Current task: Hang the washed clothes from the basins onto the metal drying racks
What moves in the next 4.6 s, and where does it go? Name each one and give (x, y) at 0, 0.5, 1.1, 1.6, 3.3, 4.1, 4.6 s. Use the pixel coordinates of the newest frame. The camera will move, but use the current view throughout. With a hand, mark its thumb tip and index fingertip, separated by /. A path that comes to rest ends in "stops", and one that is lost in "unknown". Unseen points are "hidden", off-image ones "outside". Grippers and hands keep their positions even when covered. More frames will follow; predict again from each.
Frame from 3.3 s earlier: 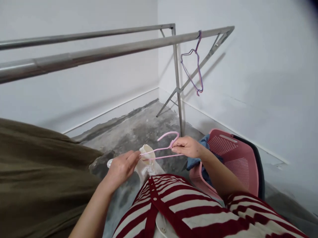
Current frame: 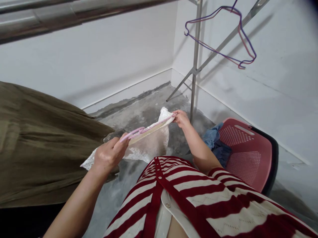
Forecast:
white lace top: (144, 144) (140, 146) (149, 140) (145, 136) (150, 132) (152, 122) (131, 123)
light pink hanger: (138, 133) (139, 130) (138, 132) (117, 135) (148, 103) (154, 61) (106, 63)
left hand: (127, 141)/(128, 139) (126, 139)/(126, 133) (131, 140)/(132, 134) (113, 141)/(116, 137) (124, 138)/(114, 130) (139, 162)/(139, 160) (129, 171)/(130, 174)
right hand: (172, 116)/(173, 114) (177, 113)/(175, 111) (166, 119)/(164, 118) (181, 114)/(180, 108) (175, 111)/(175, 108) (185, 89)/(188, 84) (149, 81)/(151, 78)

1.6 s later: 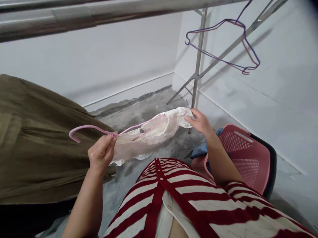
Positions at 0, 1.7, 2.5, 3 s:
white lace top: (147, 138) (151, 133) (155, 124) (133, 124)
light pink hanger: (119, 134) (152, 105) (161, 65) (116, 64)
left hand: (115, 141)/(118, 137) (124, 138)/(115, 130) (138, 164)/(138, 161) (127, 173)/(128, 175)
right hand: (184, 117)/(183, 112) (179, 114)/(179, 111) (190, 93)/(193, 89) (156, 84)/(158, 81)

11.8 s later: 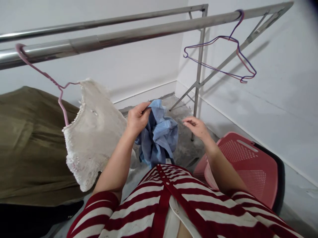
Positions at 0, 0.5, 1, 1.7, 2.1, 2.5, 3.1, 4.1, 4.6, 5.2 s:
blue checked shirt: (159, 134) (157, 134) (173, 119) (165, 142) (158, 151) (157, 150) (153, 142) (159, 126) (170, 143) (154, 141)
purple hanger: (222, 56) (222, 56) (222, 56) (222, 56) (222, 56) (217, 54) (231, 66) (183, 135) (197, 134) (181, 127)
left hand: (150, 109)/(154, 105) (152, 116)/(152, 114) (128, 104)/(131, 95) (144, 130)/(146, 123) (143, 140)/(147, 132) (140, 142)/(146, 133) (138, 124)/(137, 112) (162, 138)/(161, 128) (168, 127)/(163, 127) (148, 121)/(147, 119)
right hand: (184, 122)/(183, 121) (177, 110)/(173, 108) (217, 94)/(213, 90) (202, 126)/(200, 125) (224, 87)/(225, 83) (243, 62)/(242, 63) (250, 96)/(249, 97) (177, 129)/(177, 129) (192, 129)/(190, 126) (180, 136)/(180, 137)

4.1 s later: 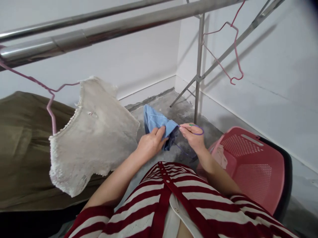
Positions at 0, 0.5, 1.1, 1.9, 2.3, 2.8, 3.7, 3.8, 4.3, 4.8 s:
blue checked shirt: (160, 126) (173, 143) (156, 141) (161, 127) (165, 131) (174, 138) (192, 103) (197, 95) (197, 88) (194, 114)
purple hanger: (186, 134) (200, 132) (183, 126) (152, 102) (154, 109) (177, 117) (224, 65) (225, 61) (228, 31) (222, 73)
left hand: (164, 138)/(162, 127) (170, 127)/(164, 126) (149, 122)/(147, 120) (129, 122)/(128, 118) (125, 125)/(127, 121) (143, 127)/(145, 123) (135, 118)/(134, 117) (133, 121)/(131, 118) (171, 135)/(169, 131) (135, 110)/(137, 109)
right hand: (179, 128)/(179, 127) (195, 128)/(193, 124) (183, 134)/(183, 135) (192, 130)/(191, 121) (220, 113)/(218, 112) (200, 119)/(192, 120) (246, 81)/(241, 83) unknown

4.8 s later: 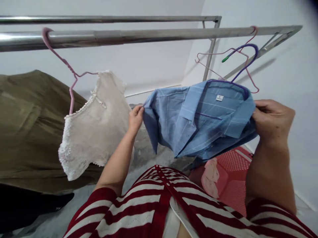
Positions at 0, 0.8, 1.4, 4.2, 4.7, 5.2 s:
blue checked shirt: (199, 120) (170, 131) (173, 133) (153, 100) stops
purple hanger: (230, 87) (160, 100) (179, 111) hidden hidden (155, 57)
white cloth garment: (211, 177) (211, 177) (211, 177) hidden (214, 175) outside
left hand: (144, 108)/(145, 107) (151, 109)/(148, 107) (161, 115)/(160, 113) (162, 165)/(159, 167) (168, 162)/(167, 163) (174, 165)/(177, 163)
right hand: (245, 106)/(246, 102) (221, 123)/(219, 118) (215, 125)/(208, 123) unknown

